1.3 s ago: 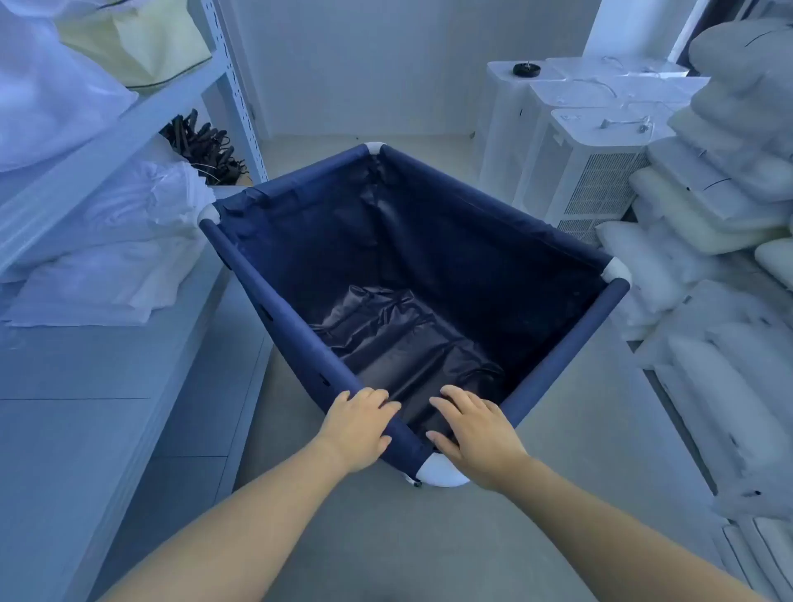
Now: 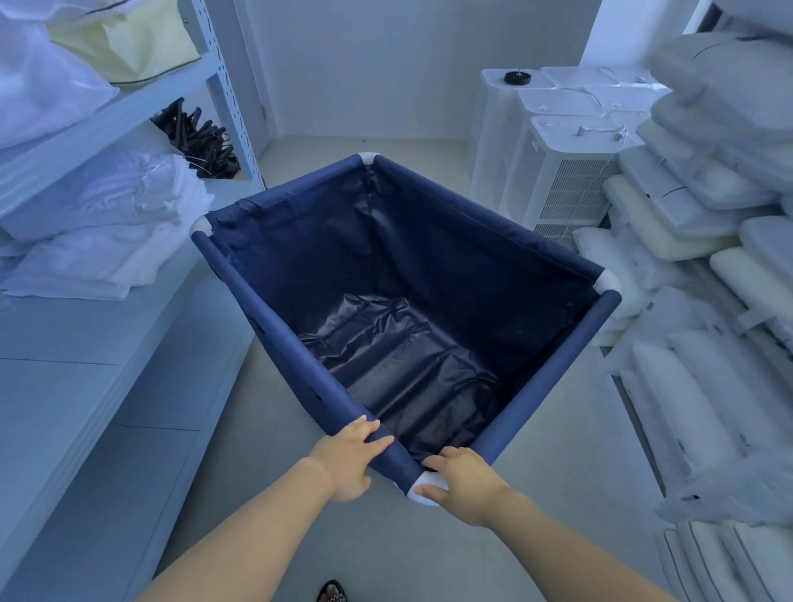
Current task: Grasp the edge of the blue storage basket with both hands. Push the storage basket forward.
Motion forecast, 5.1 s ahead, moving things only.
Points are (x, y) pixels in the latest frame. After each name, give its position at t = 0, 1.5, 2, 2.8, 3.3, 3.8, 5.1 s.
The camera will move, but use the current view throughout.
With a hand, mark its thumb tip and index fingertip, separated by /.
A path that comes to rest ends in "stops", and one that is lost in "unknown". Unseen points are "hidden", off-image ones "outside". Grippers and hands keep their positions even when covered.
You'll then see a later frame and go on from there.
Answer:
navy blue fabric storage basket on wheels: (403, 310) (503, 489) (551, 564) outside outside outside (456, 399)
left hand: (368, 467)/(391, 429) outside outside outside outside outside (428, 591)/(392, 563)
right hand: (419, 480)/(427, 464) outside outside outside outside outside (523, 545)/(517, 517)

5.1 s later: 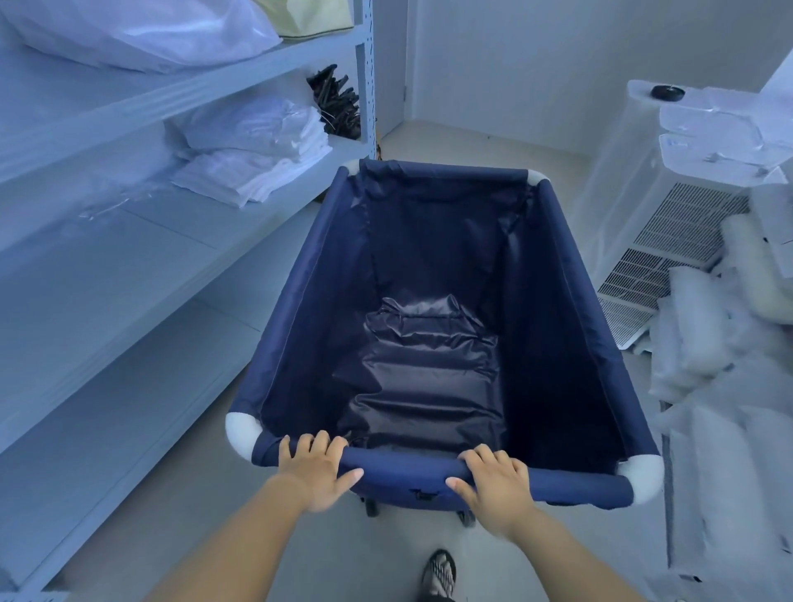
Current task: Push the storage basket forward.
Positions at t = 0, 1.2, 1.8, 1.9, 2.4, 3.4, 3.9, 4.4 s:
navy blue fabric storage basket on wheels: (441, 338) (436, 221) (422, 176) (421, 173) (432, 147) (440, 113) (437, 102) (446, 93)
left hand: (355, 464)/(341, 440) (367, 288)/(372, 286) (362, 232)/(368, 223) (362, 229)/(367, 217) (378, 195)/(383, 188) (391, 155)/(396, 147) (389, 141)/(391, 138) (403, 128)/(405, 126)
right hand: (449, 473)/(459, 458) (442, 302)/(452, 301) (422, 251)/(431, 245) (422, 254)/(430, 244) (431, 217)/(438, 208) (436, 168)/(443, 163) (429, 142)/(435, 145) (441, 133)/(446, 135)

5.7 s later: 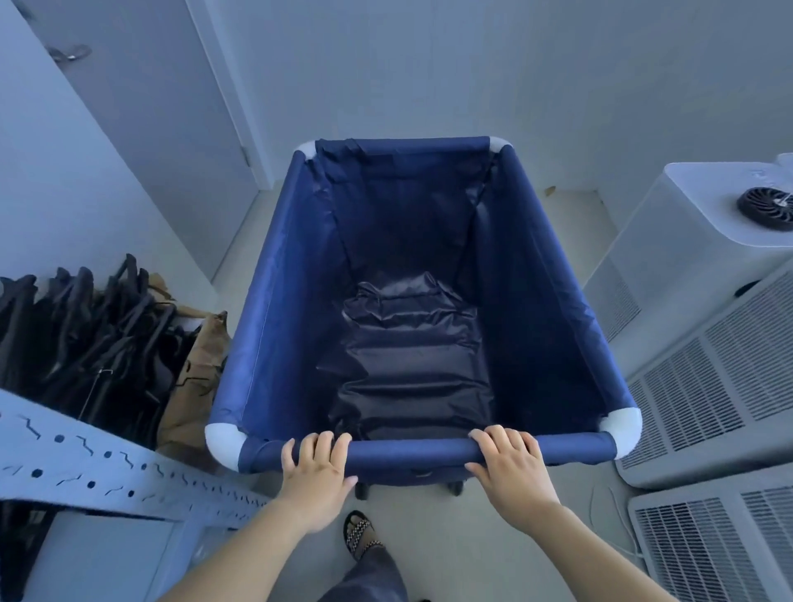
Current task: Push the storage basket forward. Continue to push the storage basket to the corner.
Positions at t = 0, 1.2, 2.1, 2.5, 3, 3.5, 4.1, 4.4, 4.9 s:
navy blue fabric storage basket on wheels: (416, 315) (388, 188) (388, 148) (374, 132) (360, 112) (367, 96) (379, 79) (379, 73) (375, 73)
left hand: (352, 468)/(342, 429) (316, 276)/(320, 251) (331, 214)/(329, 208) (316, 187)/(316, 184) (300, 159)/(303, 157) (305, 137)/(307, 135) (321, 114)/(323, 114) stops
right hand: (471, 476)/(477, 449) (400, 292)/(409, 275) (395, 224)/(402, 218) (374, 213)/(381, 201) (344, 164)/(359, 176) (342, 148)/(356, 156) (353, 141)/(363, 133) (353, 123)/(363, 129) (351, 124)/(362, 129)

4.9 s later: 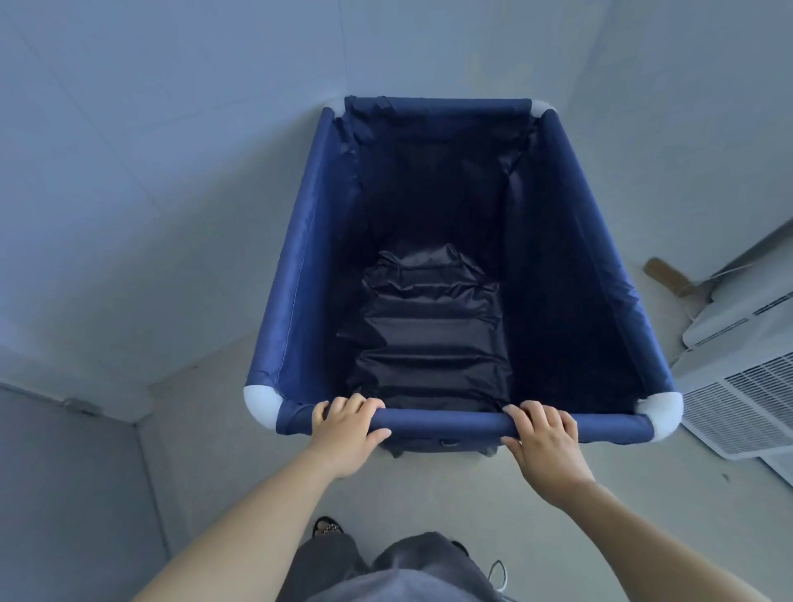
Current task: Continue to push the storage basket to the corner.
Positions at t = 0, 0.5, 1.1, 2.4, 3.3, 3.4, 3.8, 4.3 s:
navy blue fabric storage basket on wheels: (452, 278) (457, 291) (454, 326) (374, 445) (388, 479) (389, 483) (385, 500) (392, 483)
left hand: (385, 423)/(380, 404) (388, 429)/(375, 414) (375, 478)/(369, 457) outside/(273, 596) outside outside outside outside
right hand: (505, 433)/(515, 417) (503, 444)/(507, 420) (498, 486)/(509, 470) outside outside outside outside outside

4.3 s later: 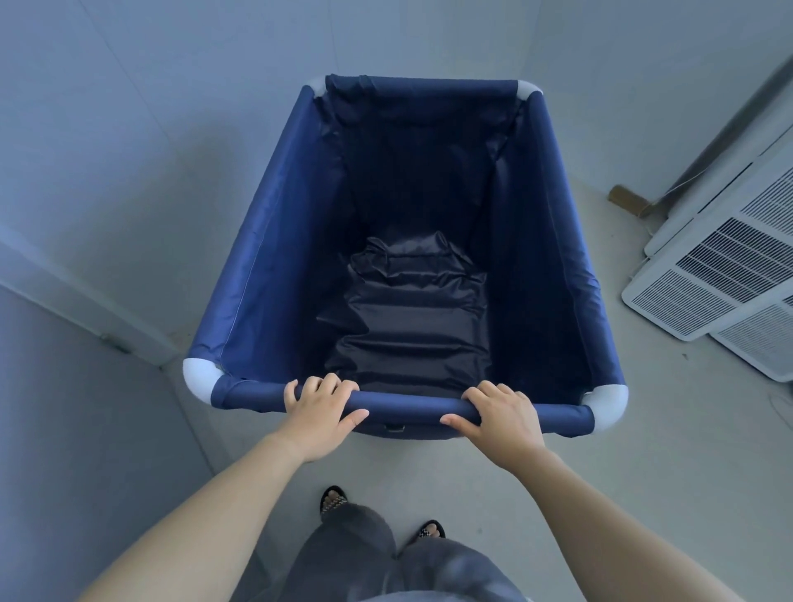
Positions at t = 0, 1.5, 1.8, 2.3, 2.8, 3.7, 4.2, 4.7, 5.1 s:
navy blue fabric storage basket on wheels: (411, 258) (367, 187) (372, 166) (370, 144) (345, 132) (315, 115) (344, 98) (359, 95) (354, 86)
left hand: (362, 406)/(355, 389) (313, 301)/(321, 293) (310, 272)/(319, 263) (298, 243)/(309, 232) (276, 224)/(291, 217) (234, 186)/(246, 183) (260, 164)/(269, 161) (269, 153)/(275, 150) (269, 147)/(279, 152)
right hand: (444, 414)/(465, 404) (376, 316)/(388, 311) (370, 288)/(383, 285) (344, 255)/(359, 247) (319, 237)/(338, 240) (253, 201)/(281, 214) (279, 176)/(305, 190) (290, 164)/(315, 181) (291, 149)/(314, 174)

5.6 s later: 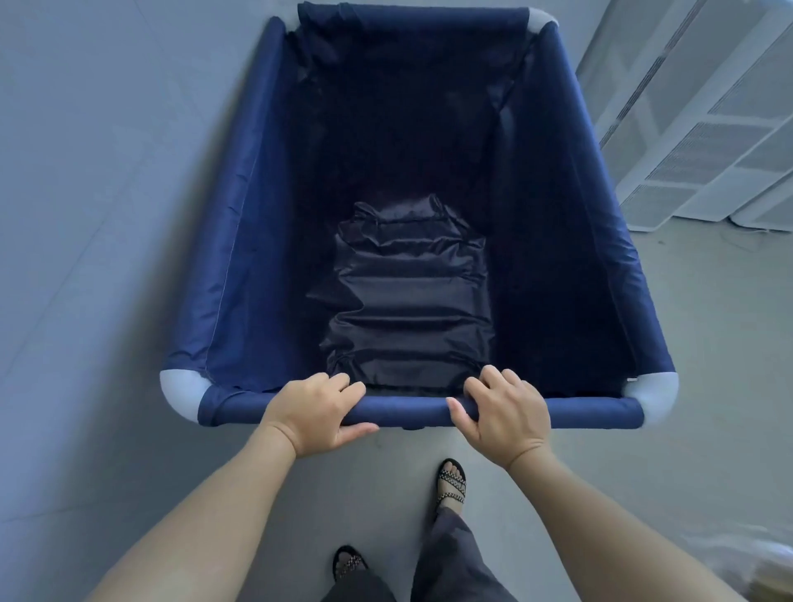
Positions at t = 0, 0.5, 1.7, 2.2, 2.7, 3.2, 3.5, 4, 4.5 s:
navy blue fabric storage basket on wheels: (414, 223) (412, 193) (414, 95) (400, 44) (398, 20) (412, 1) outside outside outside
left hand: (365, 432)/(341, 407) (362, 386)/(337, 366) (358, 246)/(340, 230) (349, 170)/(335, 165) (355, 142)/(344, 141) (368, 116)/(369, 106) (374, 100)/(372, 94) (389, 88)/(388, 83) (372, 88)/(381, 79)
right hand: (453, 394)/(480, 406) (442, 354)/(469, 366) (426, 223)/(447, 237) (409, 163)/(427, 177) (414, 132)/(431, 148) (417, 126)/(427, 121) (428, 108)/(432, 100) (444, 95)/(446, 87) (441, 94)/(441, 85)

